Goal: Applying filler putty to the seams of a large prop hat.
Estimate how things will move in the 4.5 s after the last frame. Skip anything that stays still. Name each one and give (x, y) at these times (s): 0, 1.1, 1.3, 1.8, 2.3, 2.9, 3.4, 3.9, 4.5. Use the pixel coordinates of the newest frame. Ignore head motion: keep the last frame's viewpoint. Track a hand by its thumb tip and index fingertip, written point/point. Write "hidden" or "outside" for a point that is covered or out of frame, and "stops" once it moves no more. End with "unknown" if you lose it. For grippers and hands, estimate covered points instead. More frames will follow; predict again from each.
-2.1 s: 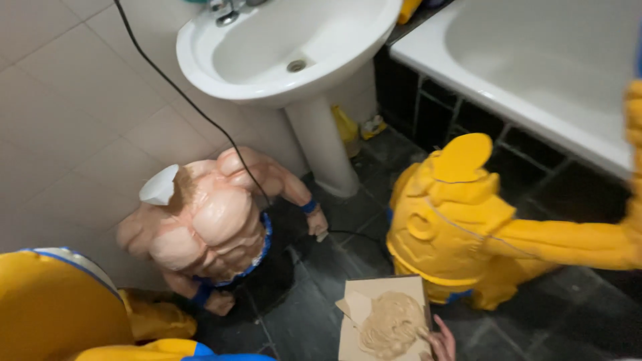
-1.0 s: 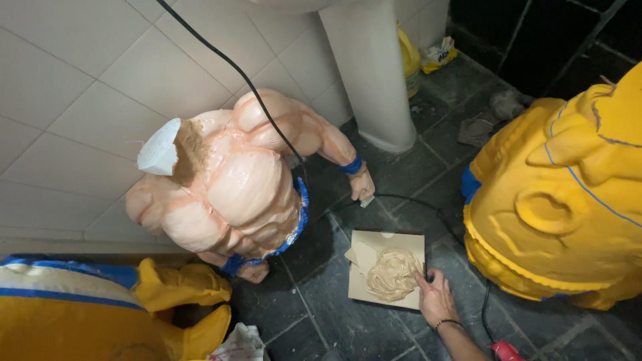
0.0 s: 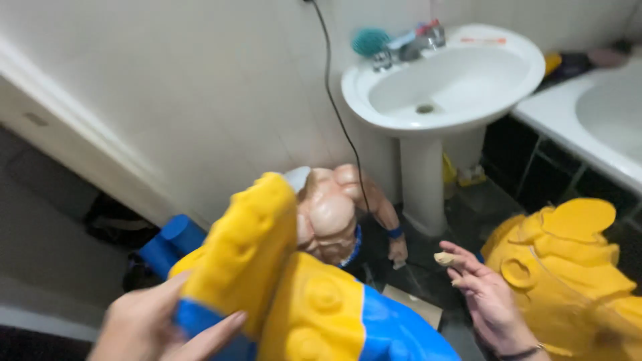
yellow and blue prop head with hat: (281, 296) outside outside outside outside outside outside outside outside
left hand: (234, 313)/(212, 261) outside/(282, 351) outside/(284, 324) (322, 345)/(295, 294) (340, 337)/(321, 282) outside/(283, 319) outside/(257, 350) outside outside/(197, 334)
right hand: (456, 285)/(440, 255) outside/(377, 353) outside/(377, 344) outside/(351, 343) outside (407, 358)/(387, 324) outside/(375, 349) (405, 359)/(384, 328) (421, 305)/(423, 299)

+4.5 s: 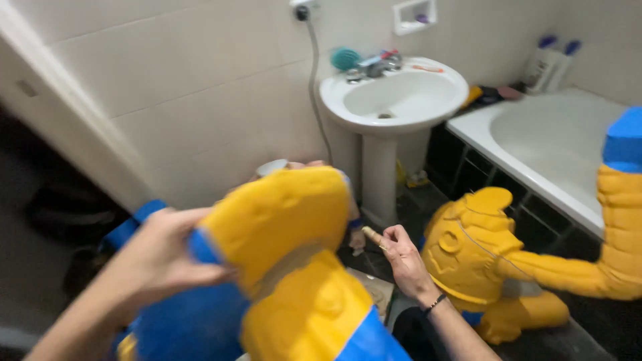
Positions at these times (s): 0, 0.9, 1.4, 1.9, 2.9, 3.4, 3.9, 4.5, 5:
yellow and blue prop head with hat: (266, 281) hidden hidden (223, 282) (254, 279) (279, 275) (287, 275) (297, 279) (293, 287)
right hand: (380, 242)/(381, 241) (392, 319)/(382, 310) (384, 317)/(382, 315) (364, 265)/(348, 253) (345, 268)/(331, 260) (356, 267)/(336, 255) (341, 264)/(340, 264) (347, 264)/(351, 262) (359, 259)/(354, 251)

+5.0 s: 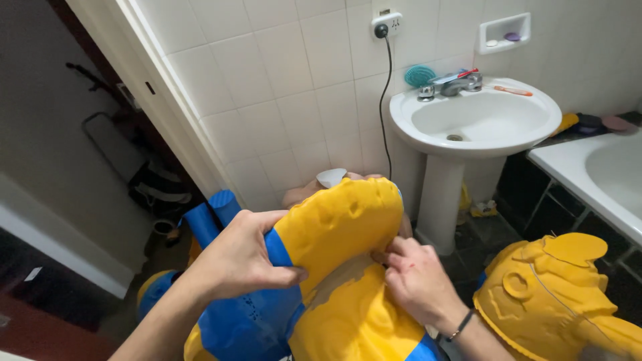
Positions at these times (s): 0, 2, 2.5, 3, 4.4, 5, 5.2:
yellow and blue prop head with hat: (316, 281) hidden hidden (321, 255) (328, 276) (319, 275) (324, 274)
right hand: (392, 273)/(388, 264) (432, 352)/(423, 342) outside/(416, 360) (464, 268)/(449, 249) (342, 319)/(328, 297) (344, 291)/(333, 261) (331, 320)/(333, 279)

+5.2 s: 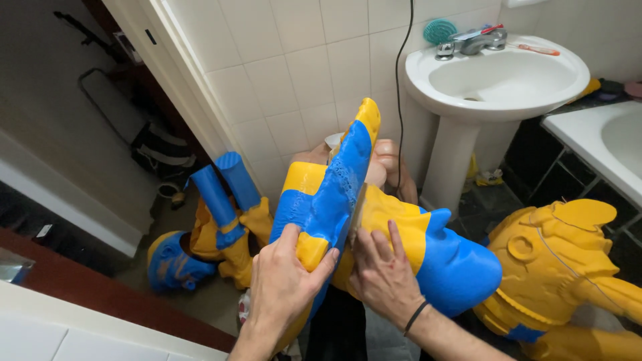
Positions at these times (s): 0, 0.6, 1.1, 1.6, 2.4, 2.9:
left hand: (336, 251)/(303, 243) (337, 255)/(304, 248) (337, 259)/(303, 252) (337, 273)/(302, 268) (334, 278)/(301, 265) (335, 274)/(303, 260)
right hand: (353, 273)/(355, 236) (360, 267)/(359, 234) (367, 275)/(358, 246) (381, 213)/(374, 202) (393, 218)/(379, 190) (384, 285)/(358, 263)

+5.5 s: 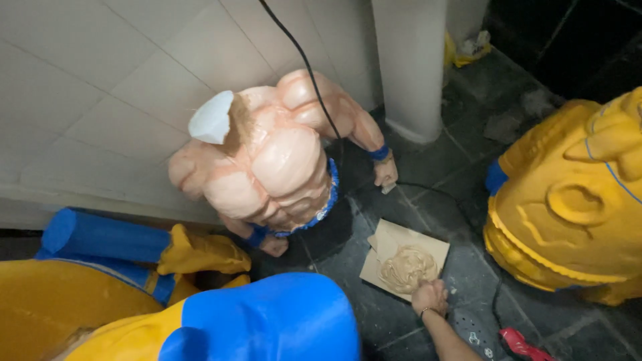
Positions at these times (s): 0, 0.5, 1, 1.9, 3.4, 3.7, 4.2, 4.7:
right hand: (419, 290)/(419, 282) (418, 288)/(408, 272) outside unknown

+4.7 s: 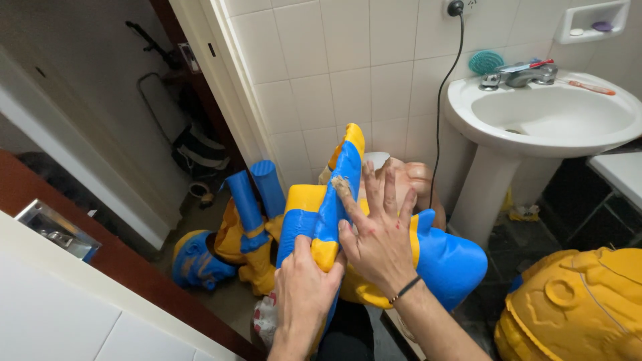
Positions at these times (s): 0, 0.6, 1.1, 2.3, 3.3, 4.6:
yellow and blue prop head with hat: (346, 236) (353, 238) (360, 239) (356, 238) (350, 237) (359, 240)
right hand: (340, 224)/(338, 182) (356, 234)/(356, 203) (375, 235)/(362, 221) (339, 239)/(357, 207) (329, 212)/(354, 174) (375, 197)/(349, 176)

